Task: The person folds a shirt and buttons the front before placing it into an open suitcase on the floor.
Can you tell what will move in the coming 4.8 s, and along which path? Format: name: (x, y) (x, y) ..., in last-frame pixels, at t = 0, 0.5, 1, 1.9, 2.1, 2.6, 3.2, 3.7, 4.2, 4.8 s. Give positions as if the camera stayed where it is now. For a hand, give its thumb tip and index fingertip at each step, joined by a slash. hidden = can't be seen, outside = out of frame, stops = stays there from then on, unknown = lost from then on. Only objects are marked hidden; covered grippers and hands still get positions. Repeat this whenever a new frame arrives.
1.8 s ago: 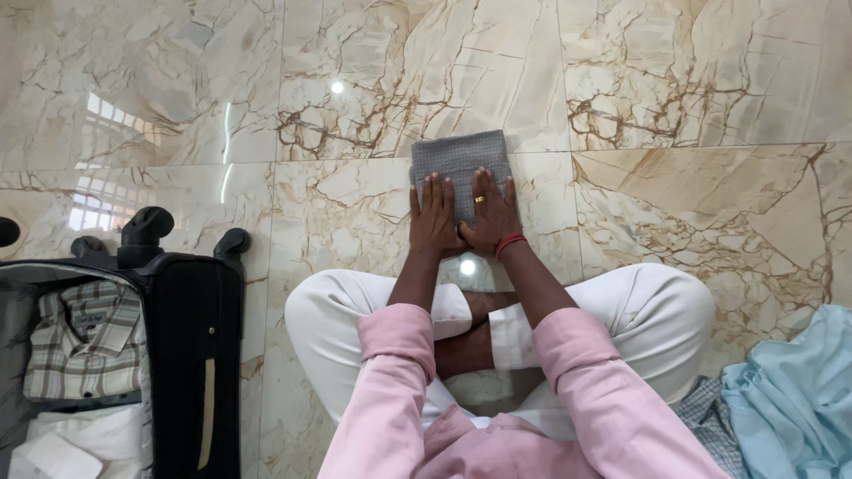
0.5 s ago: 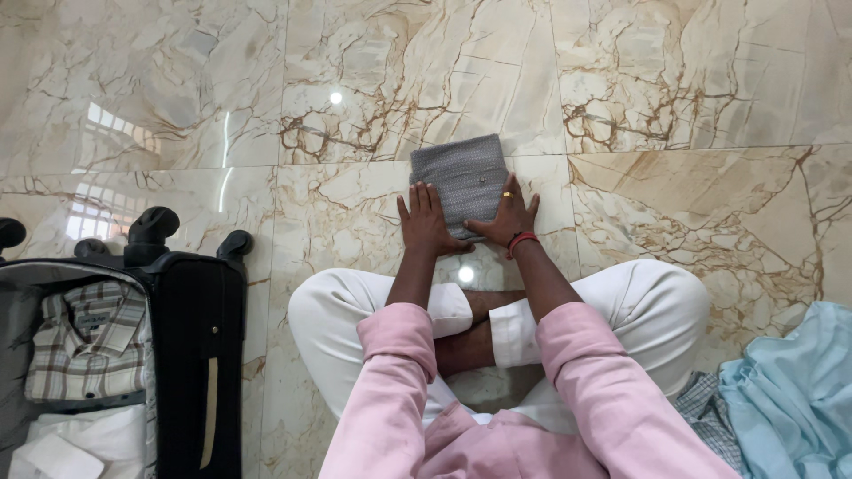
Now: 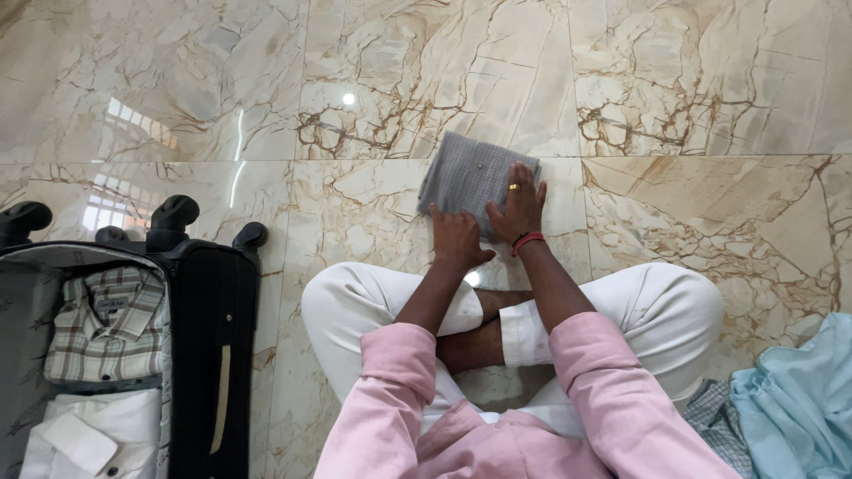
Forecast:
grey patterned shirt: (479, 186) (483, 195) (479, 195) (486, 202) stops
left hand: (490, 258)/(463, 220) (473, 203)/(465, 168) (479, 219)/(454, 171) (484, 230)/(457, 175) (485, 228)/(455, 174) (485, 232)/(452, 178) stops
right hand: (489, 204)/(515, 165) (474, 189)/(484, 159) (469, 188)/(487, 160) (474, 184)/(497, 160) (483, 180)/(509, 157) (525, 168)/(535, 162) (510, 173)/(523, 174) (518, 174)/(526, 172) (529, 170)/(529, 174) (520, 181)/(517, 178)

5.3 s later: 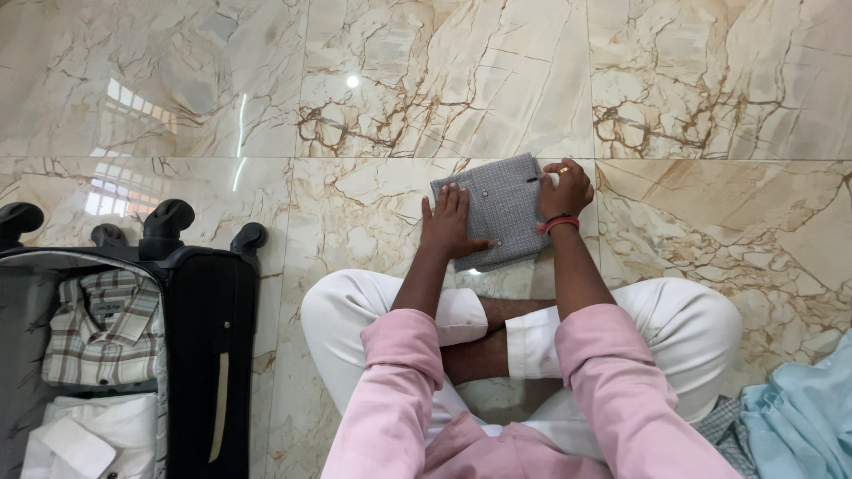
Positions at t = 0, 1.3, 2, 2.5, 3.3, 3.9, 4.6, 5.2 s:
grey patterned shirt: (490, 212) (510, 216) (524, 237) (546, 259) (530, 269) (533, 278) (527, 276) (532, 271)
left hand: (492, 250)/(462, 188) (481, 207)/(470, 211) (552, 321)/(553, 303) (537, 368)/(546, 343) (519, 271)/(510, 261) (519, 280)/(515, 260) (516, 280)/(518, 243) (504, 247)/(466, 201)
right hand: (543, 175)/(545, 173) (533, 203)/(565, 182) (561, 229)/(536, 208) (592, 247)/(560, 219) unknown

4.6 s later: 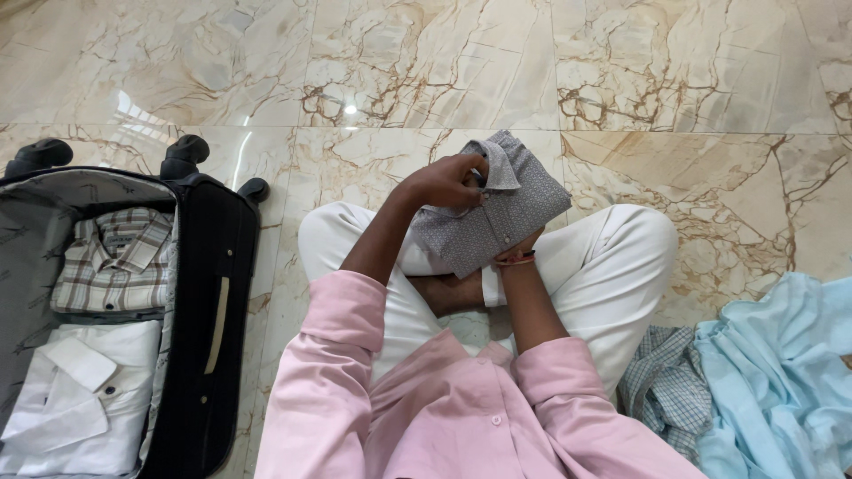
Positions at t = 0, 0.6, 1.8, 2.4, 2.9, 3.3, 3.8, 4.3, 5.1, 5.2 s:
grey patterned shirt: (491, 202) (496, 200) (485, 206) (484, 206) (462, 201) (457, 199) (462, 202) (464, 208) stops
black wheeled suitcase: (120, 323) (120, 323) (120, 323) (120, 323) (120, 323) (120, 323) (120, 323) (97, 340) (113, 344) (122, 343)
left hand: (481, 202)/(484, 175) (472, 176)/(440, 138) (438, 162)/(434, 165) (438, 163)/(434, 167) (424, 167)/(424, 169) (414, 164)/(417, 169) (392, 157)/(378, 145) (220, 202)/(157, 187) (250, 231)/(223, 253) (261, 231)/(235, 254)

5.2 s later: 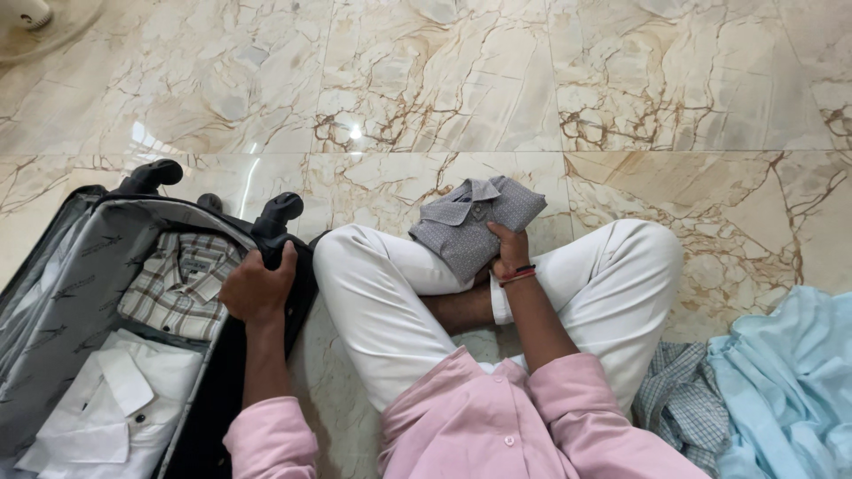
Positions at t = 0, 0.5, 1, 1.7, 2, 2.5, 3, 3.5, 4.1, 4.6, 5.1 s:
grey patterned shirt: (475, 225) (563, 182) (733, 121) (661, 138) (617, 137) (549, 135) (507, 129) (476, 154) (470, 138) (471, 148) (474, 148)
black wheeled suitcase: (157, 346) (226, 230) (467, 123) (561, 144) (545, 140) stops
left hand: (287, 243)/(262, 265) (383, 167)/(354, 178) (618, 192)/(599, 182) (531, 226)/(513, 219) (531, 224)/(504, 222) (497, 140)/(485, 118) (472, 129)/(460, 93) (448, 151)/(428, 125) (467, 148)/(458, 109) (474, 185)/(450, 116) (474, 189)/(452, 119)
right hand: (489, 223)/(492, 205) (573, 191)/(593, 167) (747, 151)/(763, 123) (678, 155)/(697, 129) (637, 150)/(643, 129) (605, 149)/(589, 122) (562, 133)/(555, 126) (517, 165)/(526, 147) (510, 150)/(520, 114) (487, 170)/(481, 122) (485, 174)/(482, 123)

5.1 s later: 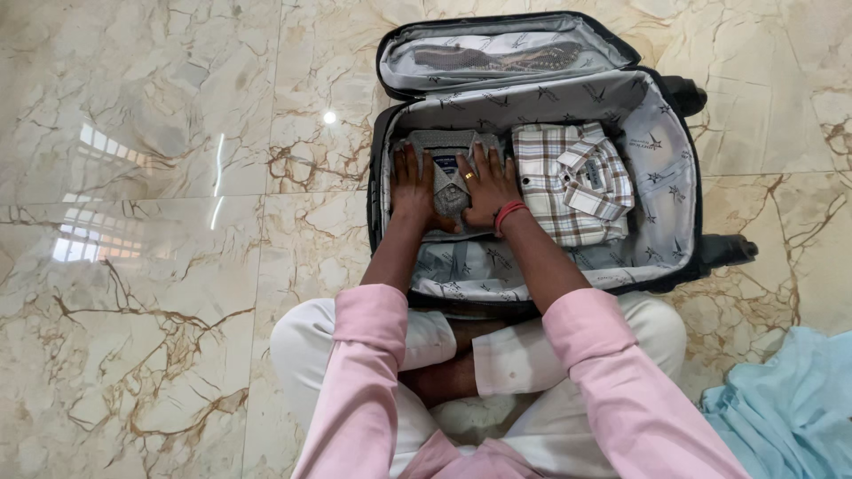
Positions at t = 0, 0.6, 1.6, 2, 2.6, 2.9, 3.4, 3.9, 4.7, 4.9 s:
folded white and brown plaid shirt: (571, 184) (571, 184) (571, 184) (571, 184) (556, 177) (573, 179) (565, 167) (559, 156) (570, 161) (571, 162)
left hand: (454, 231)/(424, 149) (462, 229)/(430, 156) (436, 195)/(444, 156) (438, 204)/(462, 170) (423, 204)/(431, 160) (440, 201)/(453, 168) (426, 204)/(440, 165) (429, 210)/(439, 167) (473, 197)/(457, 145) (475, 193)/(455, 142)
right hand: (465, 211)/(460, 152) (466, 206)/(463, 151) (490, 166)/(523, 126) (491, 166)/(522, 130) (566, 237)/(540, 178) (578, 227)/(542, 177) (577, 196)/(553, 158) (582, 176)/(581, 141) (547, 196)/(548, 148) (548, 195)/(552, 146)

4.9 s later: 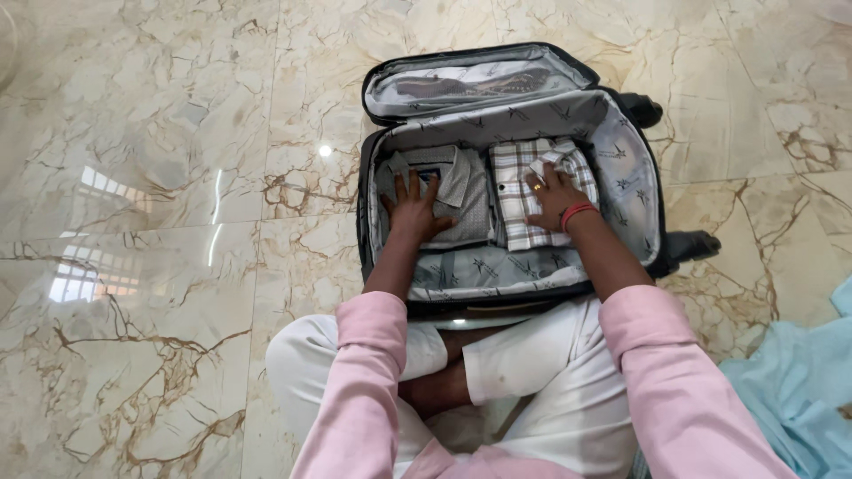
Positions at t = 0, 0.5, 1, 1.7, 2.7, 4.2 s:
black wheeled suitcase: (510, 202) (513, 210) (505, 213) (476, 215) (59, 435) outside
folded white and brown plaid shirt: (542, 193) (545, 240) stops
light blue shirt: (792, 397) (792, 397) (792, 397) (792, 397) (792, 397) (505, 216)
left hand: (455, 224)/(434, 175) (425, 317)/(415, 278) (433, 313)/(420, 296) (396, 289)/(372, 286) outside (377, 333)/(335, 294)
right hand: (527, 223)/(528, 176) (639, 273)/(668, 225) (631, 271)/(675, 225) (562, 289)/(635, 220) (690, 287)/(717, 240) (544, 259)/(521, 251)

